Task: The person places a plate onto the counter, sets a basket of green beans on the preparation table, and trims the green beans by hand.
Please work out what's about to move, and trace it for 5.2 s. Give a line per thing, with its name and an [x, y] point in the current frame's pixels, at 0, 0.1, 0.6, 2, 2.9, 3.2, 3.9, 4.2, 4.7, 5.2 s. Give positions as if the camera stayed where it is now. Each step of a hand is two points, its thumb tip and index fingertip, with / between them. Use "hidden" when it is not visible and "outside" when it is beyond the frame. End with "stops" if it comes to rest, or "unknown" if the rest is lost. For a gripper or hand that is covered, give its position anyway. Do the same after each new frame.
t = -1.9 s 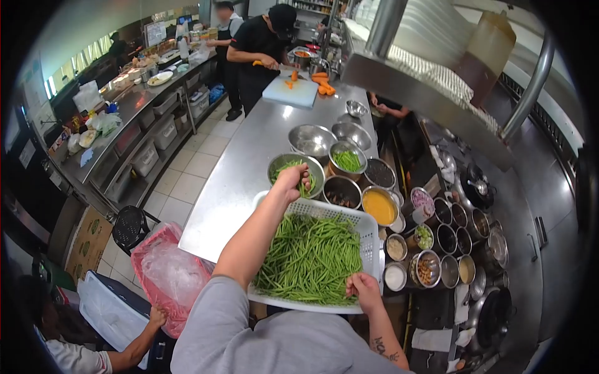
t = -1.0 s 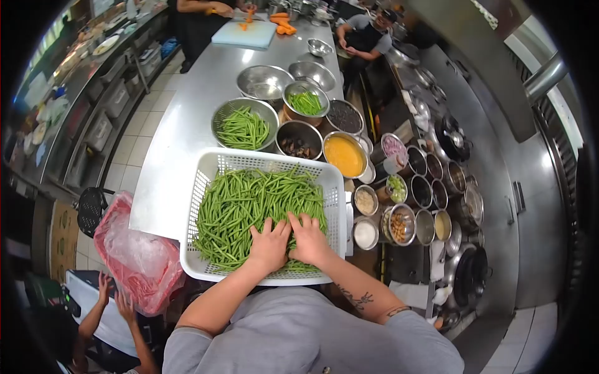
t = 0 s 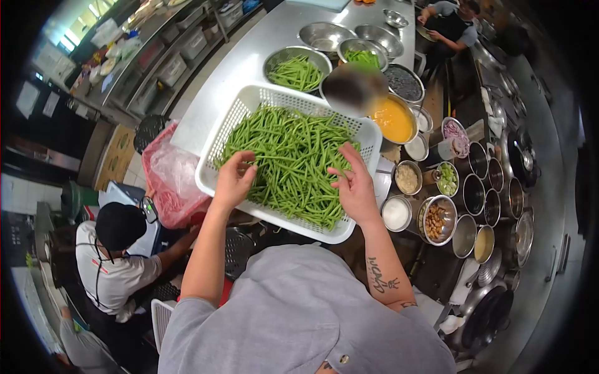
handful of green beans: hidden hidden [294, 178] [292, 172] [307, 174] [302, 169] [318, 170] stops
left hand: [257, 169]/[255, 156] [258, 180]/[258, 173] [290, 176]/[297, 170] [297, 181]/[297, 162] [307, 184]/[306, 163] [317, 180]/[318, 151] [321, 169]/[321, 171] [318, 161]/[325, 169] [316, 153]/[324, 164] [315, 153]/[322, 165]
right hand: [341, 174]/[341, 152] [333, 179]/[334, 163] [304, 183]/[299, 186] [331, 201]/[332, 200] [331, 187]/[333, 189] [336, 180]/[337, 176] [334, 182]/[340, 175] [328, 187]/[330, 182] [326, 188]/[331, 188] [326, 190]/[327, 188]

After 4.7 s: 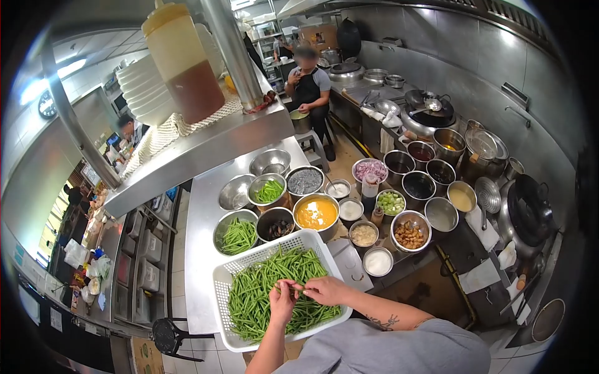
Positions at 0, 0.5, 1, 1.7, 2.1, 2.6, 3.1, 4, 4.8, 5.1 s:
handful of green beans: [291, 288] [290, 290] [298, 297] [304, 299] [285, 300] [295, 296] [284, 296] [298, 306] [291, 304] [279, 313]
left hand: [281, 280]/[292, 282] [282, 281]/[293, 283] [303, 297]/[303, 302] [310, 296]/[309, 300] [290, 292]/[293, 301] [300, 294]/[302, 294] [275, 286]/[279, 286] [302, 303]/[307, 308] [296, 298]/[294, 302] [280, 307]/[279, 310]
right hand: [306, 294]/[310, 291] [307, 295]/[308, 293] [308, 298]/[305, 294] [312, 276]/[315, 271] [310, 288]/[308, 283] [303, 298]/[301, 291] [304, 294]/[303, 293] [306, 302]/[300, 298] [306, 294]/[302, 279] [311, 297]/[309, 292]

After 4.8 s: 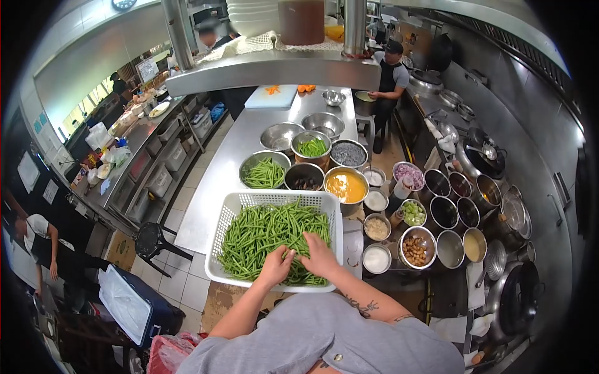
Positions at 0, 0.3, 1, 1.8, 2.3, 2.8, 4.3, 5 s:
handful of green beans: [285, 255] [270, 258] [301, 251] [289, 245] [282, 251] [277, 259] [278, 254] [292, 257]
left hand: [293, 252]/[289, 255] [275, 253]/[272, 255] [304, 248]/[304, 245] [287, 239]/[289, 242] [279, 239]/[280, 243] [275, 241]/[279, 247] [276, 242]/[282, 244] [296, 259]/[293, 267]
right hand: [302, 253]/[306, 237] [306, 258]/[306, 253] [312, 250]/[311, 247] [298, 247]/[301, 248] [292, 259]/[292, 260] [303, 264]/[307, 255] [303, 251]/[301, 249] [305, 258]/[304, 255]

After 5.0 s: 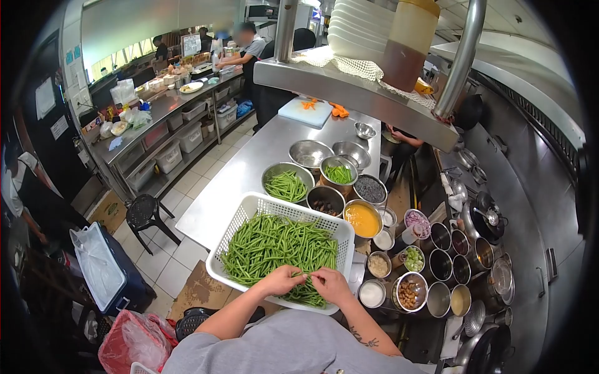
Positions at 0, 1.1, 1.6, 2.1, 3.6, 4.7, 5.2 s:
handful of green beans: [303, 275] [304, 273] [300, 268] [295, 270] [300, 273] [304, 270] [290, 265]
left hand: [308, 277]/[302, 285] [308, 275]/[306, 278] [309, 267]/[307, 271] [298, 256]/[296, 260] [300, 258]/[307, 264] [310, 271]/[304, 272] [298, 254]/[291, 262]
right hand: [315, 278]/[314, 275] [315, 277]/[315, 274] [325, 261]/[326, 262] [303, 279]/[301, 276] [311, 281]/[312, 279] [314, 276]/[312, 275] [308, 288]/[309, 281]

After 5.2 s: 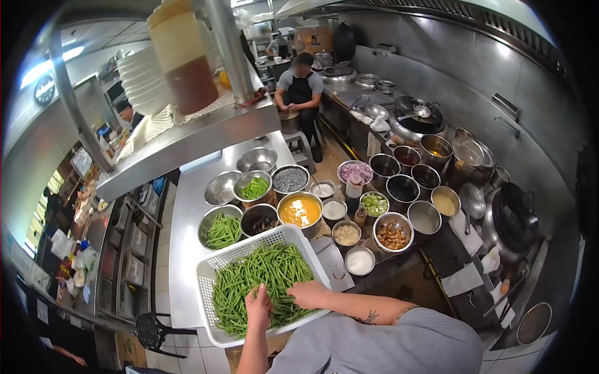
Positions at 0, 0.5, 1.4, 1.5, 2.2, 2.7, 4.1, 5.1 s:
handful of green beans: [264, 298] [270, 291] [270, 294] [269, 293] [282, 296] [218, 239] hidden hidden
left hand: [262, 285]/[263, 295] [274, 286]/[277, 285] [269, 287]/[273, 289] [270, 287]/[273, 289] [284, 294]/[287, 300] [205, 226]/[220, 231] [270, 295]/[263, 277] [259, 285]/[258, 283]
right hand: [297, 302]/[294, 296] [280, 291]/[280, 288] [292, 280]/[293, 280] [291, 277]/[292, 276] [287, 292]/[287, 293] [295, 289]/[295, 290] [286, 275]/[282, 266] [278, 283]/[275, 280]

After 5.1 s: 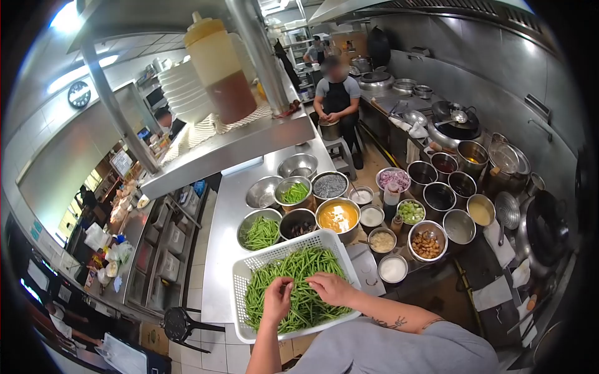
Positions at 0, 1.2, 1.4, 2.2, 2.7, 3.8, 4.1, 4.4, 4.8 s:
handful of green beans: [286, 286] [297, 288] [298, 292] [294, 310] [294, 291] [299, 293] [300, 291] [307, 281] [309, 288]
left hand: [291, 285]/[291, 283] [284, 273]/[291, 277] [279, 275]/[287, 278] [286, 296]/[291, 303] [286, 287]/[298, 286] [292, 282]/[301, 281] [286, 281]/[295, 284] [301, 271]/[310, 278] [308, 290]/[313, 291]
right hand: [310, 285]/[308, 282] [309, 289]/[308, 285] [307, 302]/[311, 301] [316, 292]/[313, 290] [301, 286]/[302, 285] [315, 276]/[315, 274] [316, 294]/[319, 293] [324, 266]/[326, 268] [316, 291]/[313, 284]

